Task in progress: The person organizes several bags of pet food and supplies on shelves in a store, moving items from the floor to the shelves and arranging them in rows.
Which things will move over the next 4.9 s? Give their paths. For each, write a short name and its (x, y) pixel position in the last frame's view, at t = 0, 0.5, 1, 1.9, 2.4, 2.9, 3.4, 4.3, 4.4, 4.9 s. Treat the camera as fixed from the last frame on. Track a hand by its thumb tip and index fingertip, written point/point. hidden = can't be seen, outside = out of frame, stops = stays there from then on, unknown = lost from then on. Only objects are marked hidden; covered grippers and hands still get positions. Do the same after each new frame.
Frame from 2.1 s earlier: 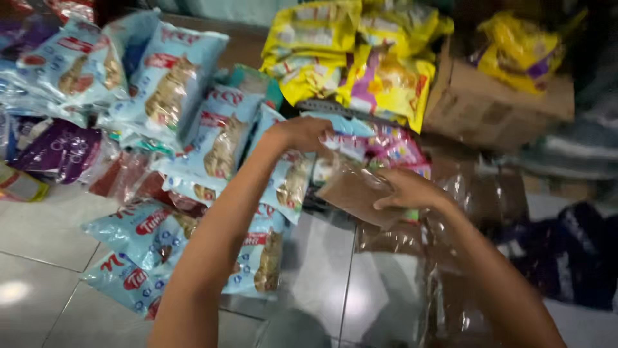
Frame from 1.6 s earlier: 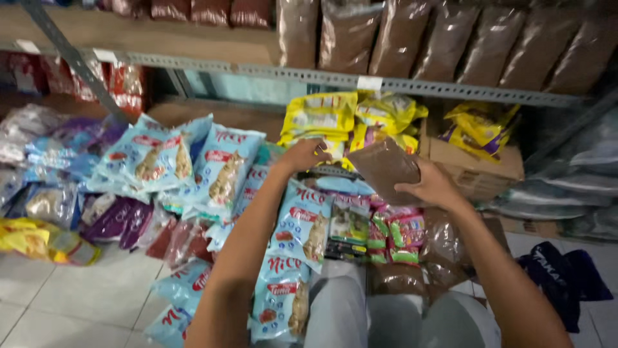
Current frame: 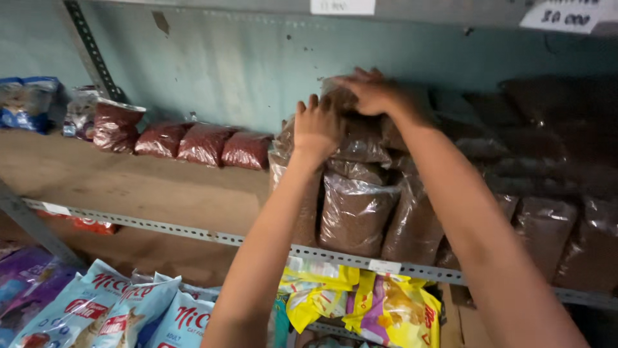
left hand: (346, 123)/(336, 105) (340, 115)/(330, 102) (353, 114)/(342, 113) outside outside outside outside outside outside outside
right hand: (348, 106)/(334, 80) (349, 93)/(339, 64) (366, 93)/(341, 68) outside outside outside outside outside outside outside

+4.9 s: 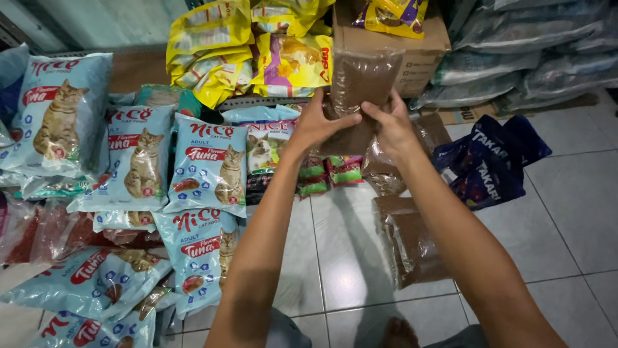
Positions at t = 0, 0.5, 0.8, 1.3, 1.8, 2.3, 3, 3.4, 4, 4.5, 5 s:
clear bag of brown pellets: (359, 97) (351, 104) (329, 119) (301, 54) outside outside outside outside outside outside hidden
left hand: (365, 121)/(334, 87) (352, 105)/(335, 83) (331, 99)/(316, 80) (300, 51)/(283, 44) outside outside outside outside outside outside outside
right hand: (361, 105)/(374, 81) (349, 106)/(365, 79) (338, 120)/(350, 84) (304, 99)/(327, 59) outside outside outside outside outside outside outside

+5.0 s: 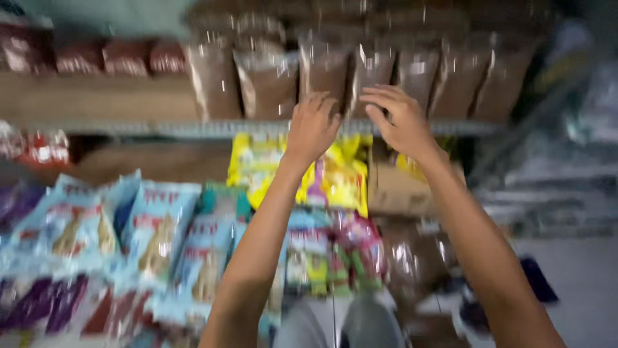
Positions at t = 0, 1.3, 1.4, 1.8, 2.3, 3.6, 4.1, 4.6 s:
clear bag of brown pellets: (406, 261) (398, 259) (397, 256) (373, 264) (349, 267) (402, 97) outside outside
left hand: (339, 116)/(336, 101) (369, 289)/(364, 280) (371, 281)/(367, 277) (357, 264)/(352, 250) (358, 267)/(330, 248) (380, 129)/(361, 107) (320, 5)/outside outside
right hand: (370, 103)/(358, 98) (390, 270)/(404, 261) (394, 259)/(407, 253) (385, 275)/(385, 260) (352, 295)/(364, 256) (421, 125)/(438, 88) outside outside

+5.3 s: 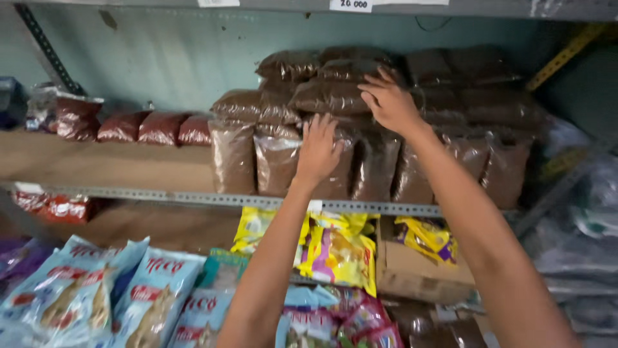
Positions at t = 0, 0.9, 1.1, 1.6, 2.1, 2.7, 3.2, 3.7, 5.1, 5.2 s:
clear bag of brown pellets: outside outside outside outside outside outside outside outside (449, 42) (437, 41)
left hand: (343, 142)/(335, 122) (347, 307)/(370, 294) (348, 315)/(365, 311) outside outside outside outside outside (384, 94)/(391, 64) (386, 81)/(383, 62)
right hand: (362, 94)/(358, 87) (382, 342)/(384, 314) outside/(351, 331) outside outside outside outside outside (466, 67)/(472, 27) (449, 66)/(448, 25)

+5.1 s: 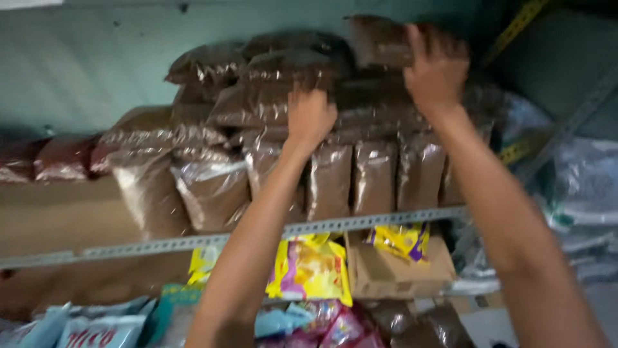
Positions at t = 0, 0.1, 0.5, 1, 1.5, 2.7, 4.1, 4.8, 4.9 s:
clear bag of brown pellets: (386, 43) (376, 39) (359, 41) (363, 33) (367, 19) stops
left hand: (325, 106)/(328, 70) (327, 88)/(320, 66) (342, 79)/(325, 57) (342, 78)/(334, 63) (346, 105)/(343, 85) outside outside outside outside
right hand: (410, 68)/(410, 24) (393, 63)/(385, 19) (364, 62)/(352, 22) (355, 53)/(345, 31) (367, 69)/(366, 49) outside outside outside outside

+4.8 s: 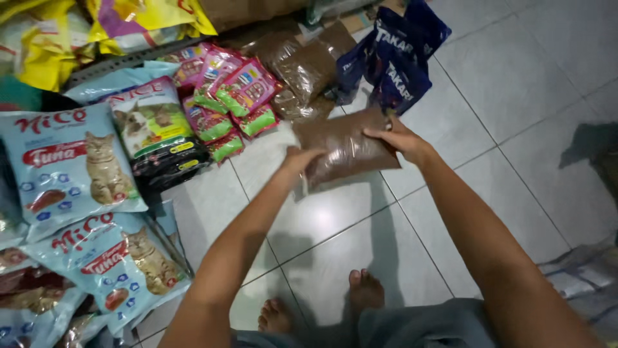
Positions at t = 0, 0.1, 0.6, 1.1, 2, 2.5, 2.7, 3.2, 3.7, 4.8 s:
large clear bag of brown pellets: (346, 147) (332, 129) (259, 100) (270, 96) (240, 61) hidden hidden hidden hidden hidden
left hand: (333, 151)/(313, 155) (315, 131)/(296, 135) (256, 94)/(226, 74) (248, 104)/(225, 86) (252, 86)/(204, 46) outside outside outside unknown
right hand: (360, 126)/(378, 119) (347, 113)/(368, 109) (300, 75)/(318, 37) (310, 82)/(322, 33) (288, 80)/(293, 52) outside outside unknown

